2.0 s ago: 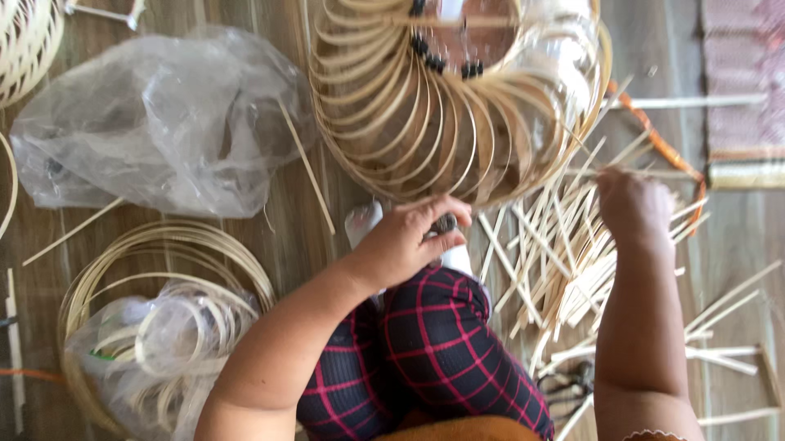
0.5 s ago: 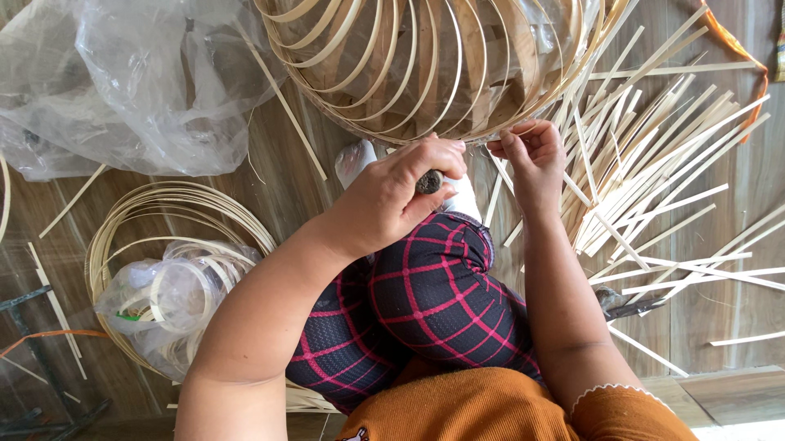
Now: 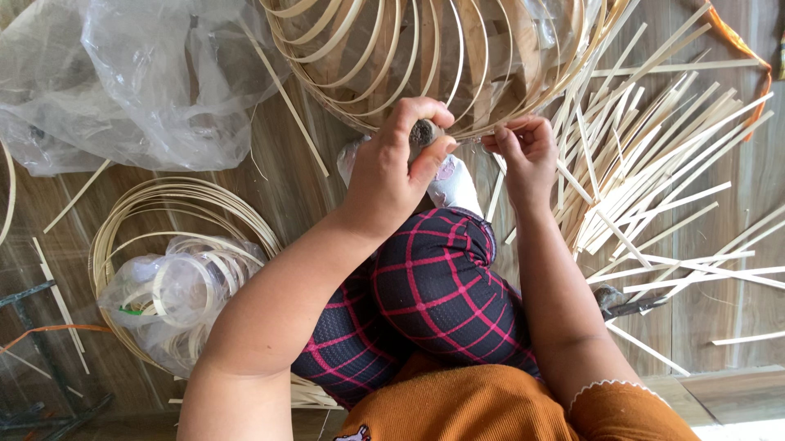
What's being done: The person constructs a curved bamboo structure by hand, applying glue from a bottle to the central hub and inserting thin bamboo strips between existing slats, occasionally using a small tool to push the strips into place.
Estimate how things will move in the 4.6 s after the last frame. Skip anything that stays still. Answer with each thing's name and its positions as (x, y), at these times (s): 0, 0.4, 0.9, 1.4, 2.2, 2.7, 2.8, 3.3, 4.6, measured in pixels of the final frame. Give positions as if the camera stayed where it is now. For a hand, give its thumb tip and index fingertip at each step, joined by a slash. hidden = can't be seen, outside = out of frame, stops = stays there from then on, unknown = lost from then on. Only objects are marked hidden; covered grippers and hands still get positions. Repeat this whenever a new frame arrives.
round bamboo slat frame on mold: (442, 43) (442, 43) (442, 43) outside outside outside outside outside outside
dark-handled knife: (423, 132) (483, 191) (542, 148) (632, 75) (532, 48) (499, 157) (516, 206) hidden hidden
left hand: (453, 141)/(437, 113) (501, 204)/(506, 176) (491, 188)/(498, 124) (412, 126)/(389, 58) (356, 110)/(339, 58) (319, 100)/(266, 48) (321, 105)/(267, 49) (320, 124)/(274, 75) (317, 138)/(277, 98)
right hand: (502, 129)/(510, 126) (500, 124)/(513, 118) (519, 141)/(522, 126) (598, 70)/(618, 56) (507, 67)/(551, 24) (480, 170)/(500, 153) (485, 196)/(506, 196) (501, 245)/(518, 243) (591, 178)/(601, 176)

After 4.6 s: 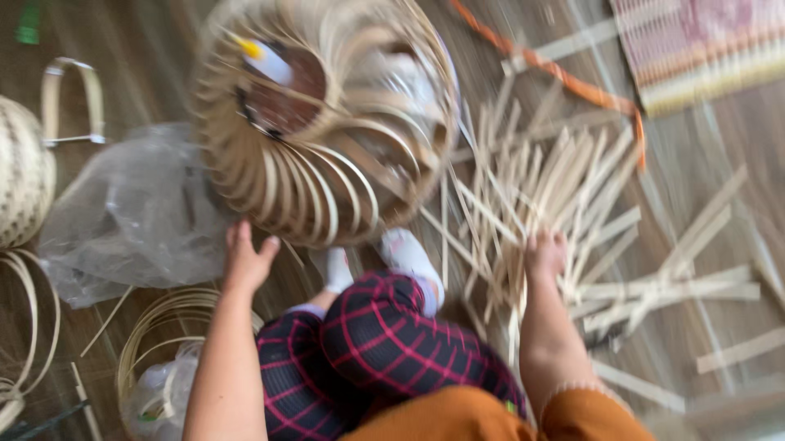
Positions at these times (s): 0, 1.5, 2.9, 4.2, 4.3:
round bamboo slat frame on mold: (325, 116) (341, 130) stops
small bunch of thin bamboo strips: (543, 233) (643, 135) (402, 224) (437, 232) (492, 239)
left hand: (276, 240)/(243, 215) (300, 186)/(263, 152) (369, 193)/(372, 170) (354, 187)/(352, 163) (348, 188)/(350, 168)
right hand: (526, 231)/(537, 227) (617, 196)/(626, 189) (415, 237)/(414, 229) (448, 249)/(448, 247) (487, 255)/(486, 256)

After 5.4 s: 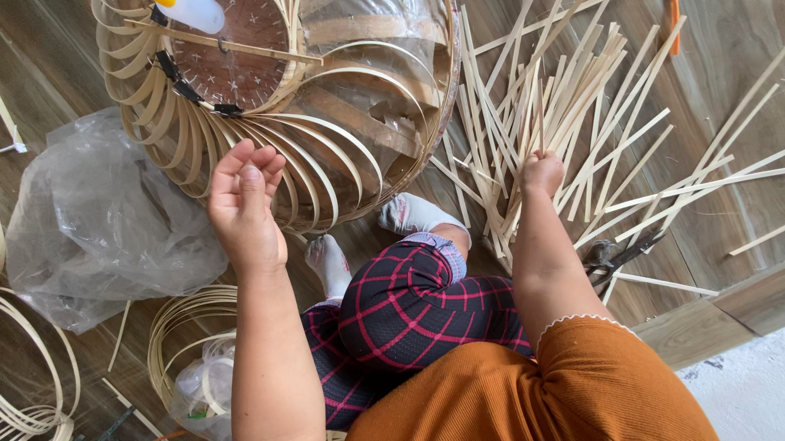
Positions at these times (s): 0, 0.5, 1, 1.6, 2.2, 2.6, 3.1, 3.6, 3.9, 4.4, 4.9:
small bunch of thin bamboo strips: (541, 141) (534, 140) (524, 148) (547, 167) (630, 165) (548, 148) (419, 214) (426, 230) (424, 243) (425, 243) (414, 274)
left hand: (250, 165)/(247, 146) (248, 167)/(245, 146) (246, 171)/(244, 151) (253, 177)/(253, 155) (288, 164)/(289, 140) (354, 179)/(350, 148) (342, 188)/(347, 156) (363, 190)/(361, 161) (342, 183)/(341, 151) (374, 192)/(379, 181) (355, 182)/(362, 163)
right hand: (534, 152)/(534, 156) (523, 163)/(530, 166) (516, 167)/(523, 169) (539, 168)/(549, 165) (623, 152)/(613, 151) (540, 163)/(537, 144) (433, 206)/(426, 196) (425, 196)/(424, 189) (418, 199)/(419, 192) (421, 195)/(424, 194) (500, 175)/(539, 119)

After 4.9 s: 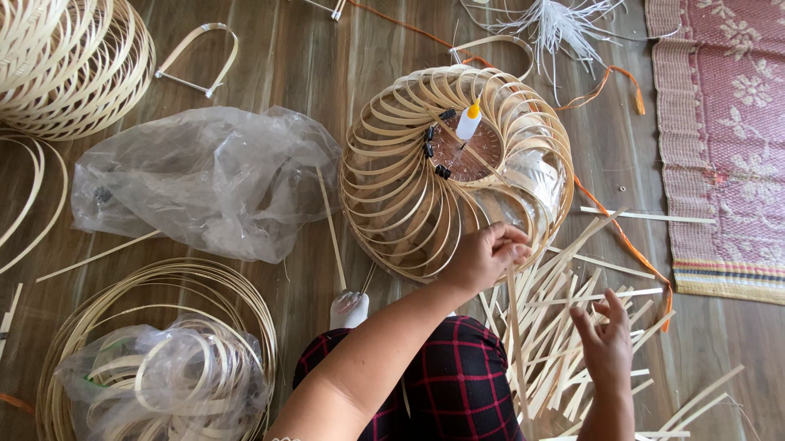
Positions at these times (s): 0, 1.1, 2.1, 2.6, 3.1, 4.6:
small bunch of thin bamboo strips: (515, 325) (531, 308) (539, 276) (540, 251) (535, 245) (539, 239)
left hand: (522, 242)/(526, 237) (522, 249)/(524, 239) (464, 234)/(466, 213) (473, 247)/(469, 211) stops
right hand: (575, 306)/(607, 289) (531, 279)/(528, 277) (512, 241)/(518, 236) (497, 220)/(498, 211) (493, 217)/(495, 209) (505, 213)/(502, 206)

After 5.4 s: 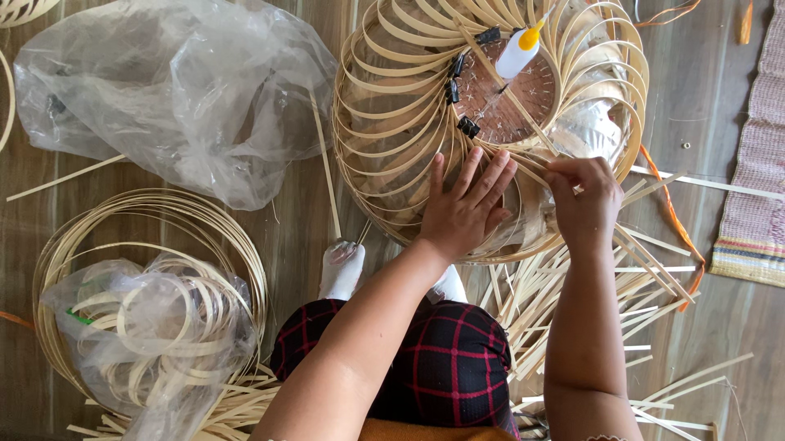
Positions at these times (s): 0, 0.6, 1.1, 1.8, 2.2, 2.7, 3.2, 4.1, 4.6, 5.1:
glue bottle with yellow cap: (518, 54) (518, 54) (518, 54) (593, 106) (595, 176) (568, 177) (554, 161) (568, 163) (583, 89) (499, 75)
small bunch of thin bamboo strips: (595, 218) (593, 217) (602, 210) (616, 216) (618, 217) (615, 215) (610, 212) (609, 207) (620, 206) (609, 204)
right hand: (552, 173)/(559, 164) (550, 166)/(559, 163) (522, 98)/(557, 61) (574, 107)/(602, 83) (587, 188)/(606, 170) (562, 175)/(578, 166) (538, 151)/(563, 148) (553, 153)/(573, 154) (570, 112)/(575, 77) (486, 93)/(515, 59)

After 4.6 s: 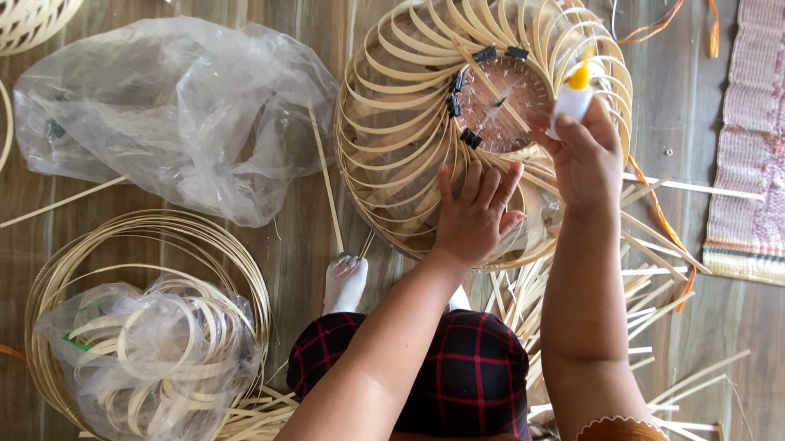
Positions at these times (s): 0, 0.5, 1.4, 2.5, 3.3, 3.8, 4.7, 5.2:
glue bottle with yellow cap: (572, 100) (492, 88) (474, 89) (474, 89) (474, 89) (474, 89) hidden hidden
small bunch of thin bamboo strips: (613, 208) (602, 206) (605, 178) (620, 207) (614, 209) (616, 217) stops
black binder clip: (516, 53) (516, 53) (503, 51) (532, 133) (493, 150) (499, 152) hidden hidden
left hand: (521, 215)/(516, 164) (521, 217)/(517, 168) (510, 214)/(504, 164) (517, 212)/(513, 161) (517, 213)/(514, 165) (519, 215)/(519, 169) (496, 206)/(511, 166) (477, 213)/(504, 159)
right hand: (564, 121)/(566, 89) (483, 105)/(509, 74) (503, 59)/(510, 45) (541, 137)/(544, 124) (498, 143)/(501, 134) (526, 160)/(535, 134) (531, 301)/(530, 293) (509, 314)/(513, 311)

